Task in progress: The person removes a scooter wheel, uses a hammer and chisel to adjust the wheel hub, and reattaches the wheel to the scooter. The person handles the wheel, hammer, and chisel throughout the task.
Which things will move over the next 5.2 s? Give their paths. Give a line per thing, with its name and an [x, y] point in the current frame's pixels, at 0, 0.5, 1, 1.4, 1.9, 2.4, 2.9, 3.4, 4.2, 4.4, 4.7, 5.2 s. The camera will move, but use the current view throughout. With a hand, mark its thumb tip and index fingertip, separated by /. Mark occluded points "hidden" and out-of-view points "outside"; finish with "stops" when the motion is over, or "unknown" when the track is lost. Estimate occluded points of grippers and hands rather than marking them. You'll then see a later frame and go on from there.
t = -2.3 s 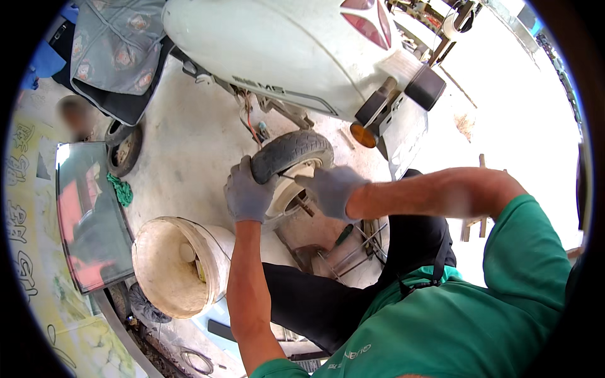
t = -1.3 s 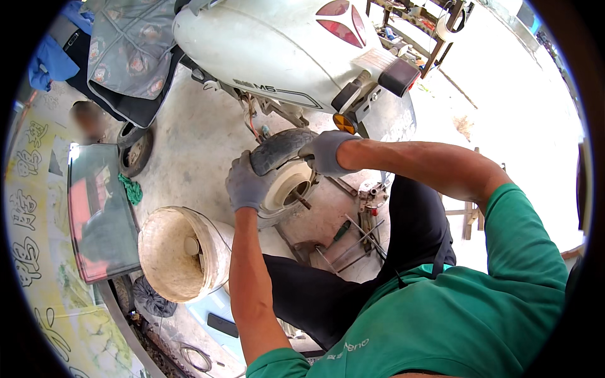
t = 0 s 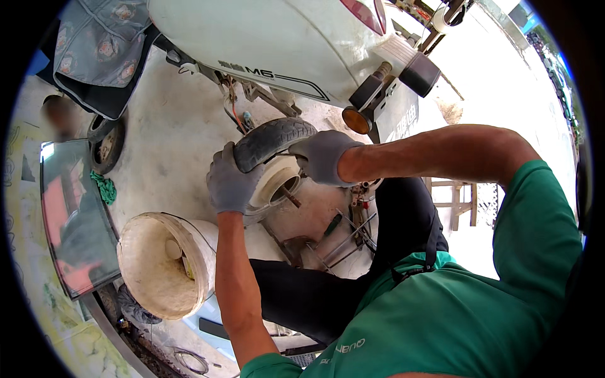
scooter wheel with black tire and cream hub: [272, 168] [267, 169] [272, 163] [270, 176] [274, 175] [278, 171] [279, 169] [275, 169] [263, 178] [265, 176] [268, 177] [271, 192]
thin metal prying screwdriver: [288, 154] [276, 149] [283, 155] [284, 155] [284, 155] [284, 154] [293, 161] [295, 164] [326, 191] [330, 215] [336, 221] hidden
left hand: [259, 167]/[233, 145] [263, 153]/[241, 134] [257, 154]/[239, 136] [259, 158]/[240, 140] [264, 159]/[243, 144] [271, 156]/[248, 143] [267, 158]/[243, 138] [260, 162]/[235, 140] [261, 165]/[230, 143] [258, 163]/[228, 141] [251, 167]/[222, 144] [262, 201]/[233, 174]
right hand: [307, 162]/[301, 156] [298, 153]/[297, 150] [304, 171]/[293, 158] [303, 155]/[297, 152] [304, 150]/[300, 149] [313, 159]/[308, 155] [312, 173]/[302, 165] [312, 176]/[298, 163] [342, 200]/[328, 188] [338, 225]/[329, 220] [342, 231]/[331, 221] [277, 188]/[253, 147]

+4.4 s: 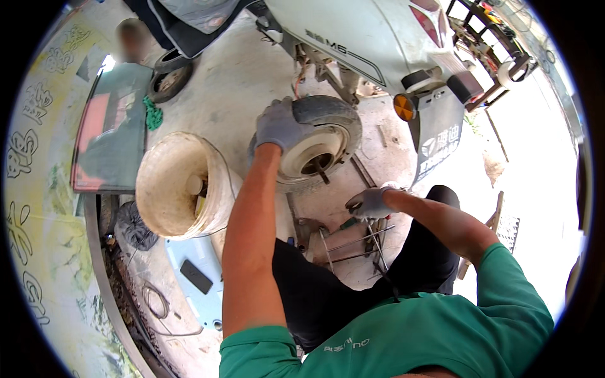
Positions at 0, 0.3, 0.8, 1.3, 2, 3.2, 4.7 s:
scooter wheel with black tire and cream hub: [310, 142] [313, 144] [312, 154] [306, 149] [305, 154] [305, 152] [302, 162]
dirty white plastic bucket: [186, 185] [186, 185] [186, 185] [187, 185] [179, 181] [167, 189] [167, 189]
left hand: [309, 128]/[290, 100] [302, 129]/[284, 100] [301, 157]/[286, 121] [197, 220]/[210, 213] [162, 206]/[191, 214] [237, 138]/[250, 139] [233, 131]/[247, 132]
right hand: [357, 215]/[350, 211] [358, 226]/[351, 215] [318, 151]/[311, 110] [319, 141]/[319, 108] [327, 150]/[329, 113] [320, 154]/[322, 114] [345, 144]/[346, 142]

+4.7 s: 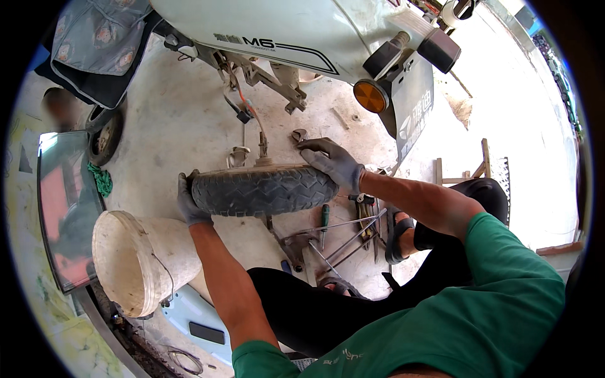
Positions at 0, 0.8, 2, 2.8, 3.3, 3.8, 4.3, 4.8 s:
scooter wheel with black tire and cream hub: [264, 189] [263, 169] [252, 171] [245, 175] stops
left hand: [180, 177]/[195, 171] [206, 183]/[206, 178] [199, 176]/[198, 175] [312, 251]/[305, 248] [338, 324]/[340, 315] [348, 332]/[351, 324] [311, 340]/[307, 334] [520, 70]/[504, 66]
right hand: [304, 155]/[304, 147] [302, 137]/[313, 130] [296, 159]/[304, 156] [361, 228]/[361, 236] [396, 234]/[397, 240] [478, 193]/[472, 200] [521, 235]/[513, 243] [542, 203]/[534, 209]

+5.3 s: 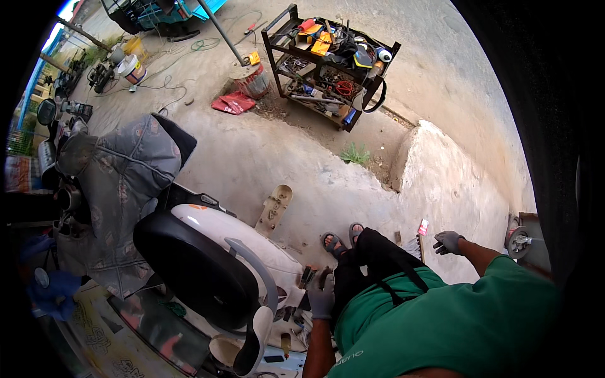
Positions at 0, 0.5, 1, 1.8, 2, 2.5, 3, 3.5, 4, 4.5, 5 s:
long dark metal tire iron: hidden [248, 34] [248, 34] [248, 34] [248, 34] [248, 34] [248, 34] [248, 34] [252, 38] [232, 27] [204, 27]
left hand: [329, 276]/[329, 270] [274, 198]/[275, 193] [190, 137]/[192, 136] [156, 104]/[158, 109] [159, 109]/[162, 111] [146, 109]/[149, 112] [156, 56]/[158, 58] [215, 41]/[216, 43] [242, 52]/[240, 51] [222, 39]/[222, 40] [206, 28]/[203, 30]
right hand: [437, 236]/[434, 238] [402, 141]/[402, 146] [287, 87]/[291, 93] [250, 72]/[257, 72] [251, 73]/[256, 74] [260, 98]/[264, 100] [198, 101]/[195, 107] [177, 86]/[174, 91] [164, 76]/[160, 79] [157, 74]/[154, 77] [153, 74]/[151, 76]

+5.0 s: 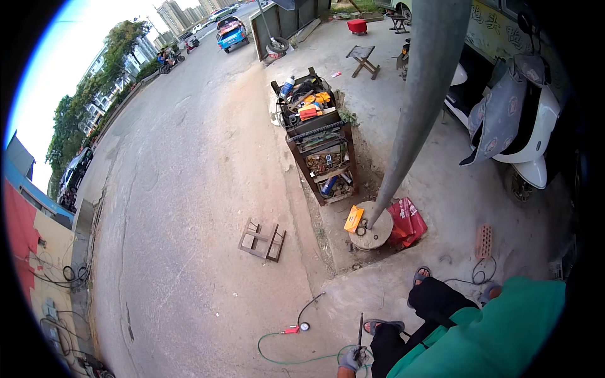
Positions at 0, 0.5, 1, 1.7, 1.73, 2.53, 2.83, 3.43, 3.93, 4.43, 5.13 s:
long dark metal tire iron: [360, 338] [362, 364] hidden hidden hidden [355, 137] [347, 100] [353, 55] [364, 38] [389, 31] [429, 65]
small metal tire valve stem: hidden hidden hidden [473, 158] [462, 149] [420, 71] [408, 49] [392, 28] [407, 24] [406, 20] [414, 44]
left hand: [353, 347]/[360, 346] [356, 358]/[362, 358] [374, 345]/[378, 347] [396, 252]/[398, 256] [397, 244]/[398, 249] [371, 135]/[371, 139] [347, 96]/[345, 97] [347, 44]/[346, 46] [355, 26]/[353, 27] [380, 18]/[377, 18] [421, 47]/[421, 47]
right hand: [479, 297]/[482, 300] [496, 271]/[496, 273] [505, 261]/[504, 269] [468, 156]/[469, 163] [463, 149]/[464, 156] [418, 69]/[420, 74] [406, 47]/[407, 51] [390, 25]/[390, 30] [404, 21]/[401, 23] [404, 18]/[401, 20] [414, 42]/[410, 43]

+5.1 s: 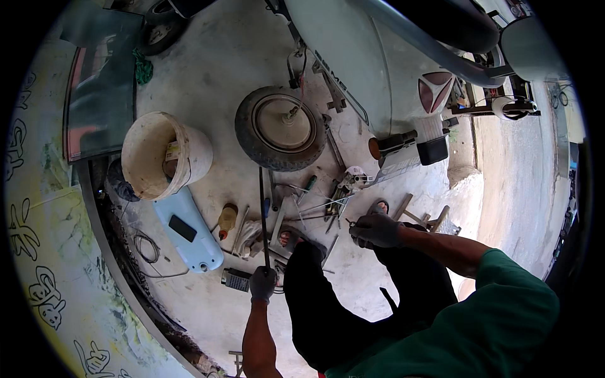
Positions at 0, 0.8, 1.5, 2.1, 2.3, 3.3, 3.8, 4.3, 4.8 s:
scooter wheel with black tire and cream hub: [280, 129] [280, 129] [274, 130] [285, 136] [295, 130] stops
long dark metal tire iron: [264, 222] [265, 186] [265, 205] stops
small metal tire valve stem: [351, 223] [272, 203] [250, 162] [250, 149] [271, 139] [294, 150] [298, 152] stops
left hand: [273, 270]/[270, 272] [272, 210]/[269, 198] [248, 166]/[251, 159] [249, 157]/[255, 151] [270, 146]/[273, 141] [286, 151]/[287, 147] [293, 151]/[295, 146] [290, 152]/[291, 150] [294, 154]/[292, 153]
right hand: [353, 229]/[357, 236] [278, 211]/[282, 207] [279, 174]/[275, 151] [280, 153]/[283, 131] [285, 138]/[295, 111] [294, 131]/[307, 107] stops

